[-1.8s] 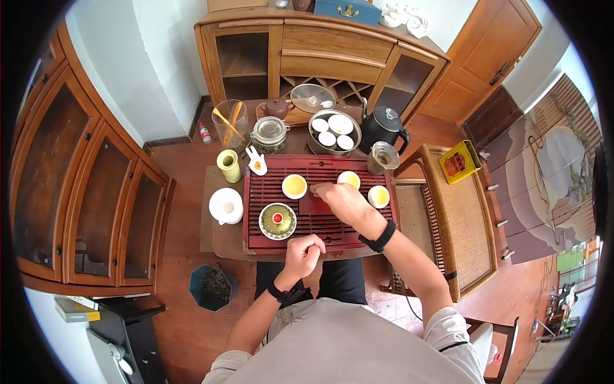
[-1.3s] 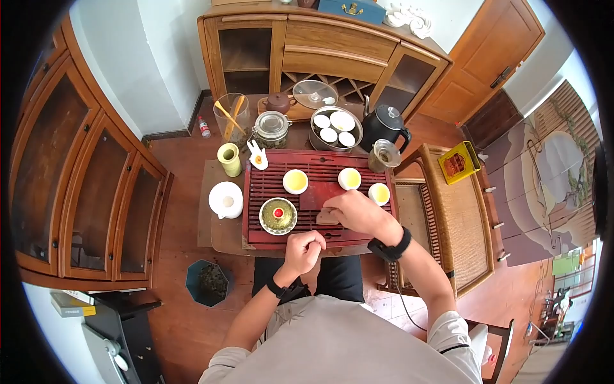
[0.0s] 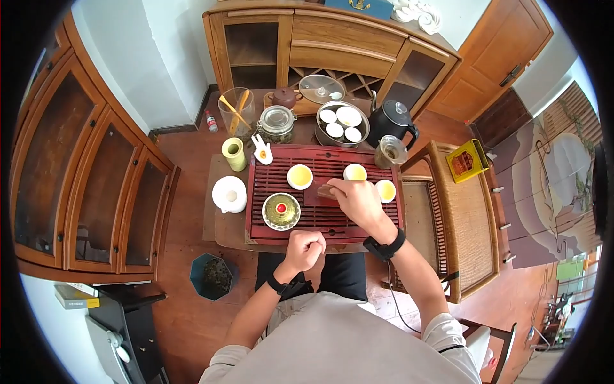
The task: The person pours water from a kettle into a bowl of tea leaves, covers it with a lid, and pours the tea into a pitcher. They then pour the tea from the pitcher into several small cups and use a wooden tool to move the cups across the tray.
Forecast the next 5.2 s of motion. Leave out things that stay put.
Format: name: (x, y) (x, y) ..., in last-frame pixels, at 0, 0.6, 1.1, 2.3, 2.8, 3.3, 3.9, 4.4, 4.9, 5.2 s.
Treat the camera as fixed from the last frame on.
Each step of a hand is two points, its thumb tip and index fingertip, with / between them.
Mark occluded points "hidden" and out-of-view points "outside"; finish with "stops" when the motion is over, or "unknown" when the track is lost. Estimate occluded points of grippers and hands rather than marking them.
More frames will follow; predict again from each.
folded brown tea cloth: (326, 192) (327, 204) (328, 211) (312, 202) (322, 207) (319, 220) (319, 213) (328, 197) (327, 202) (333, 207)
right hand: (333, 193)/(329, 186) (334, 196)/(331, 188) (335, 204)/(331, 196) (320, 205)/(315, 197) (331, 219)/(324, 211) (323, 211)/(320, 201) (326, 221)/(325, 213) (335, 200)/(334, 189) (330, 177)/(325, 180) (317, 172)/(321, 163)

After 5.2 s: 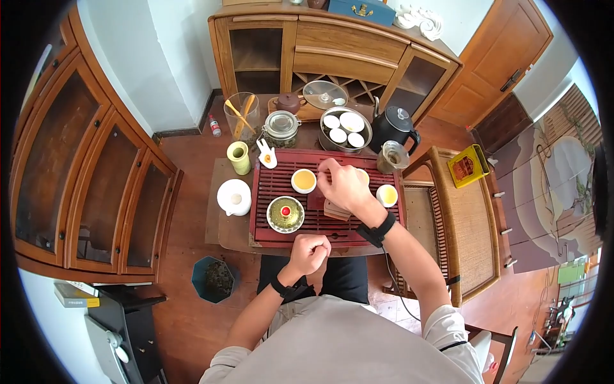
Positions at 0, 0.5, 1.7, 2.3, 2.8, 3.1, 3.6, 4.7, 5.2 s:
folded brown tea cloth: (336, 210) (335, 205) (345, 193) (357, 190) (360, 190) (358, 191) (313, 166) (307, 189) (316, 203)
small white cup of tea: (304, 180) (302, 180) (321, 170) (336, 165) stops
right hand: (321, 176)/(325, 168) (305, 197)/(316, 171) (320, 184)/(334, 165) (335, 178)/(349, 162) (332, 181)/(350, 151) (327, 179)/(345, 153) (312, 164)/(306, 154) (318, 202)/(307, 191) (319, 203)/(312, 198)

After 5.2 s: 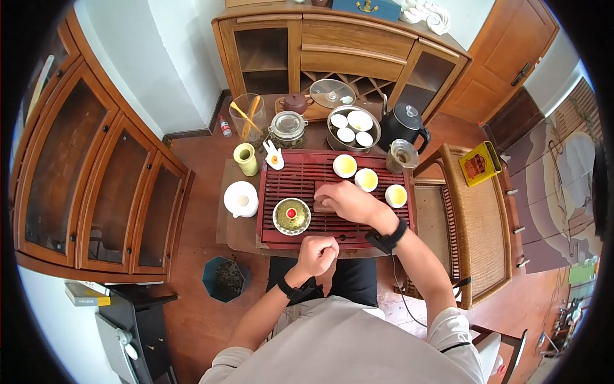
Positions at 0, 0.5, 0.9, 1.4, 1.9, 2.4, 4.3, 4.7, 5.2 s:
folded brown tea cloth: (322, 204) (302, 162) (313, 188) (303, 156) (309, 194) (298, 161) (364, 186) (364, 188) (357, 192)
small white cup of tea: (345, 166) (345, 166) (345, 166) (345, 166) (345, 166) (345, 166) (343, 165) (342, 165) (332, 169)
right hand: (326, 204)/(319, 200) (308, 165)/(304, 162) (318, 185)/(313, 180) (304, 159)/(302, 157) (312, 190)/(308, 183) (302, 162)/(301, 160) (336, 175)/(356, 161) (342, 177)/(356, 165) (334, 184)/(347, 168)

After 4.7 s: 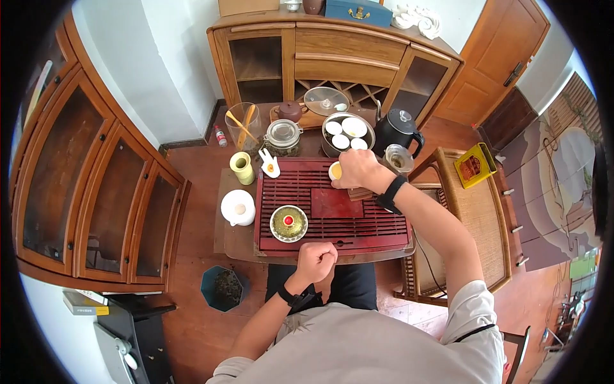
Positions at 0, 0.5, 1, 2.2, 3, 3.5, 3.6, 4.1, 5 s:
folded brown tea cloth: (360, 194) (353, 198) (335, 205) (341, 159) (330, 160) stops
small white cup of tea: (338, 172) (328, 176) (306, 184) stops
right hand: (338, 183)/(352, 171) (330, 190)/(342, 174) (310, 200)/(321, 182) (331, 151)/(332, 129) (331, 159)/(329, 154) (335, 162)/(329, 155) (334, 162)/(329, 155) (333, 167)/(329, 157) (335, 160)/(332, 155)

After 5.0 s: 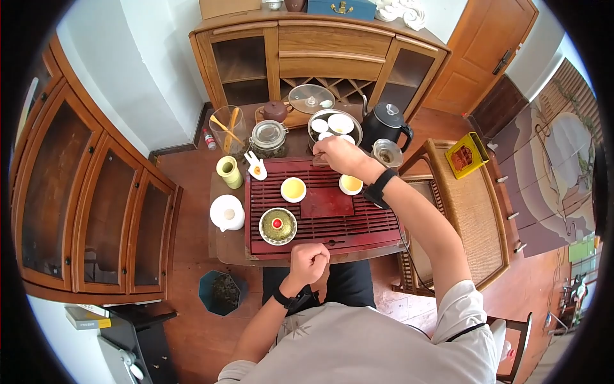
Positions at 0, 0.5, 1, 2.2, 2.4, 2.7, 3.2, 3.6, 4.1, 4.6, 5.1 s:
small white cup of tea: (350, 183) (350, 183) (350, 183) (331, 186) stops
small white cup of tea: (379, 204) (379, 204) (379, 204) (379, 204) (379, 204) (379, 204) (379, 204) (379, 204) (388, 196) (369, 189) (362, 184)
right hand: (321, 159)/(319, 153) (322, 159)/(319, 153) (335, 172)/(333, 148) (337, 198)/(328, 176) (334, 197)/(325, 176) (332, 200)/(322, 177) (362, 203)/(362, 169) (380, 215)/(397, 182) (376, 207)/(389, 180) (362, 202)/(371, 171) (357, 196)/(365, 167)

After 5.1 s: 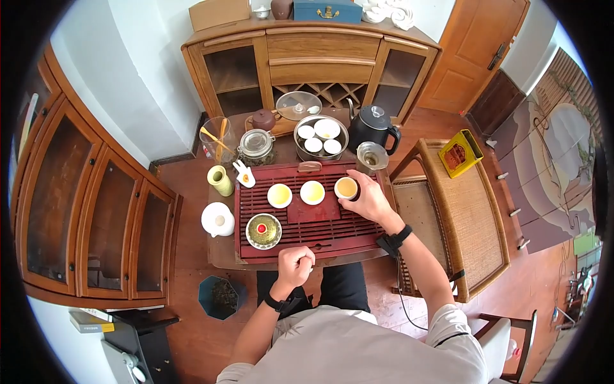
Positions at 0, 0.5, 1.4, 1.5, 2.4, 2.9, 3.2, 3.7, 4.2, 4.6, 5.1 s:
right hand: (343, 200)/(350, 171) (344, 205)/(355, 169) (345, 225)/(359, 240) stops

